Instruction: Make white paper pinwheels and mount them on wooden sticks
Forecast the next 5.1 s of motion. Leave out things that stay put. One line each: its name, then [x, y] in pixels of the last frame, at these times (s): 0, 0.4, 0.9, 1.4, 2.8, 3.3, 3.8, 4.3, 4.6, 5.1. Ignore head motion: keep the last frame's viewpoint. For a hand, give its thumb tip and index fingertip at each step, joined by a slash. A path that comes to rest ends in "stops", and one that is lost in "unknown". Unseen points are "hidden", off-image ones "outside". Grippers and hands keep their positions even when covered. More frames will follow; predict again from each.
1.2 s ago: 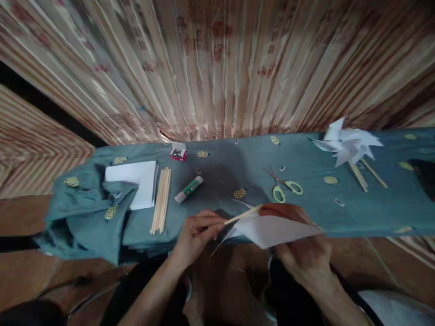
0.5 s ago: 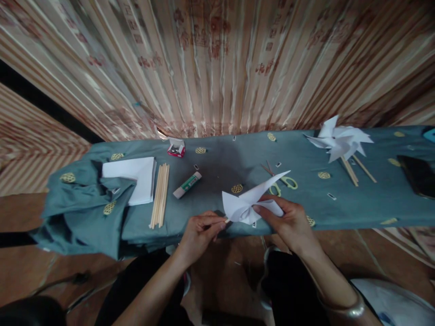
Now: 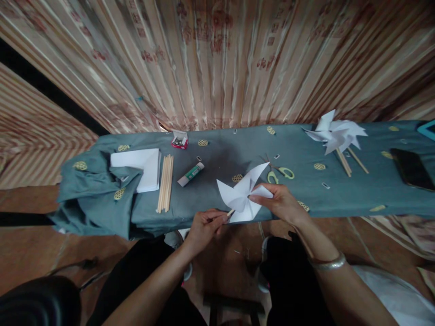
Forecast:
white paper pinwheel on a wooden stick: [243, 197] [232, 199] stops
left hand: [229, 216]/[231, 221] [228, 225]/[228, 230] [236, 227]/[235, 226] [238, 226]/[238, 227] stops
right hand: [250, 198]/[251, 200] [238, 199]/[239, 200] [238, 198]/[238, 197] [238, 198]/[239, 197] [236, 198]/[236, 195] [235, 197]/[236, 191] [236, 197]/[232, 188] [236, 199]/[233, 189] [237, 199]/[237, 190] [233, 197]/[238, 192]

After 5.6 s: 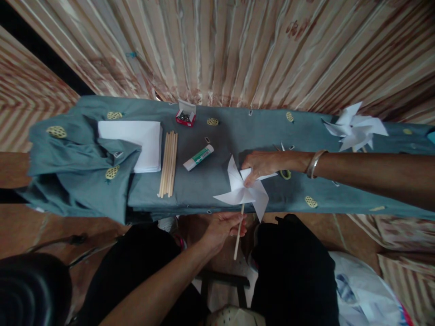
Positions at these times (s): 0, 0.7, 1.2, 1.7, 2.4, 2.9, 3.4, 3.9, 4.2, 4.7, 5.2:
white paper pinwheel on a wooden stick: [244, 188] [243, 188] [243, 188] [246, 186] [265, 156] [268, 153] [275, 155] [269, 149] [265, 146] [249, 130] [257, 127]
left hand: [248, 215]/[247, 219] [248, 215]/[248, 219] [247, 214]/[248, 221] [250, 216]/[250, 218] [265, 189]/[259, 188] [266, 185]/[260, 189] [270, 188]/[263, 191] [266, 183]/[258, 180] [263, 181]/[256, 177] [253, 168]/[248, 163] [254, 177]/[249, 171]
right hand: [243, 187]/[247, 183] [242, 186]/[247, 182] [241, 187]/[247, 183] [247, 186]/[252, 182] [295, 155]/[294, 150] [284, 156]/[279, 150] [290, 157]/[282, 148] [282, 159]/[275, 161] [278, 164]/[269, 164] [244, 195]/[243, 192] [242, 191]/[243, 192]

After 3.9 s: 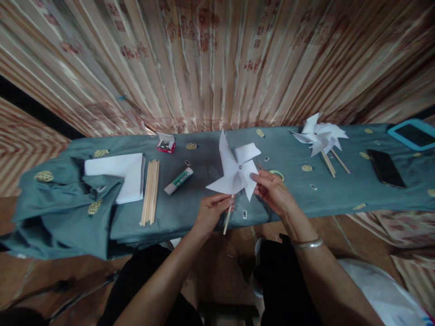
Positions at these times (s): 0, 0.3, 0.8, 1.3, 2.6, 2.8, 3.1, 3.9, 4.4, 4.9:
white paper pinwheel on a wooden stick: [238, 168] [234, 166] [216, 154] [223, 150] [232, 156] [232, 155] [236, 157] [237, 159] [233, 158] [233, 159]
left hand: [238, 200]/[234, 197] [235, 198]/[233, 194] [223, 187]/[220, 182] [227, 195]/[224, 190] [230, 200]/[227, 193] [231, 201]/[227, 194] stops
right hand: [249, 176]/[246, 177] [245, 181]/[241, 180] [218, 214]/[220, 211] [217, 210]/[221, 211] [242, 186]/[239, 192] [255, 174]/[252, 181] [244, 177]/[242, 181] [253, 169]/[254, 166] [250, 176]/[249, 180] [251, 182]/[246, 188]

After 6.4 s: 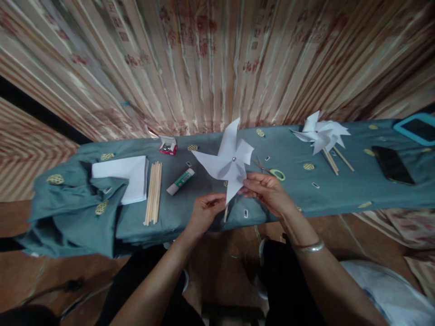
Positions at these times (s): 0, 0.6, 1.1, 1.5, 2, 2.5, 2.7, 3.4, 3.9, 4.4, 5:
right hand: [242, 183]/[242, 182] [262, 167]/[264, 161] [252, 176]/[251, 173] [240, 184]/[240, 183] [263, 169]/[262, 167] [256, 172]/[257, 169] [255, 174]/[254, 172] [234, 188]/[233, 196] [269, 165]/[272, 161] [259, 172]/[260, 168] [241, 183]/[243, 189]

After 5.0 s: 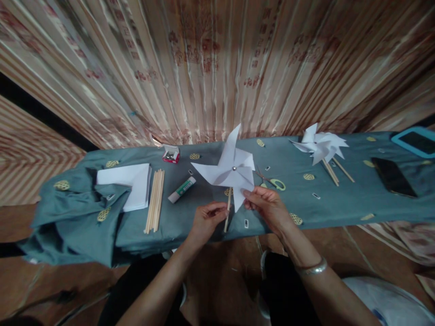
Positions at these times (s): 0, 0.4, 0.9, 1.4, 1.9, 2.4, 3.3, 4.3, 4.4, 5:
white paper pinwheel on a wooden stick: [233, 169] [235, 170] [238, 171] [235, 172] [232, 172] [223, 165] [272, 127] [314, 146] [314, 147] [306, 149]
left hand: [232, 212]/[231, 208] [233, 213]/[231, 208] [235, 215]/[232, 210] [233, 215]/[231, 209] [235, 214]/[232, 209] [232, 208]/[230, 202] [237, 207]/[234, 195] [240, 216]/[238, 209] [241, 216]/[238, 209] [240, 217]/[241, 216]
right hand: [242, 192]/[243, 199] [232, 204]/[231, 212] [256, 185]/[257, 178] [253, 187]/[252, 185] [236, 200]/[237, 197] [232, 210]/[232, 211] [265, 174]/[267, 181] [315, 176]/[321, 179] [315, 176]/[321, 179] [311, 181]/[315, 184]

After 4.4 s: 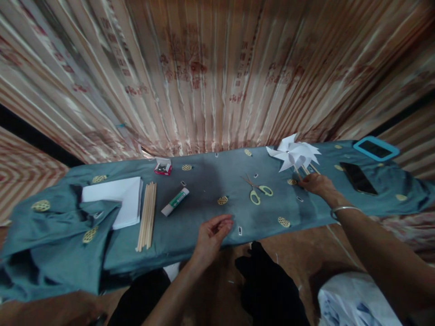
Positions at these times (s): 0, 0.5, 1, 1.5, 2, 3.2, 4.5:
white paper sheet: [122, 196] [122, 196] [122, 196] [122, 196] [123, 200] [179, 181] [205, 212]
left hand: [235, 224]/[232, 218] [234, 225]/[235, 224] [244, 253]/[249, 261] [241, 284]/[245, 284] [229, 283]/[234, 278] [220, 273]/[225, 270] [218, 254]/[221, 230]
right hand: [298, 182]/[303, 184] [295, 187]/[298, 189] [195, 325]/[177, 325] [117, 254]/[126, 258] [134, 225]/[135, 221] [190, 184]/[194, 181] [217, 202]/[215, 203]

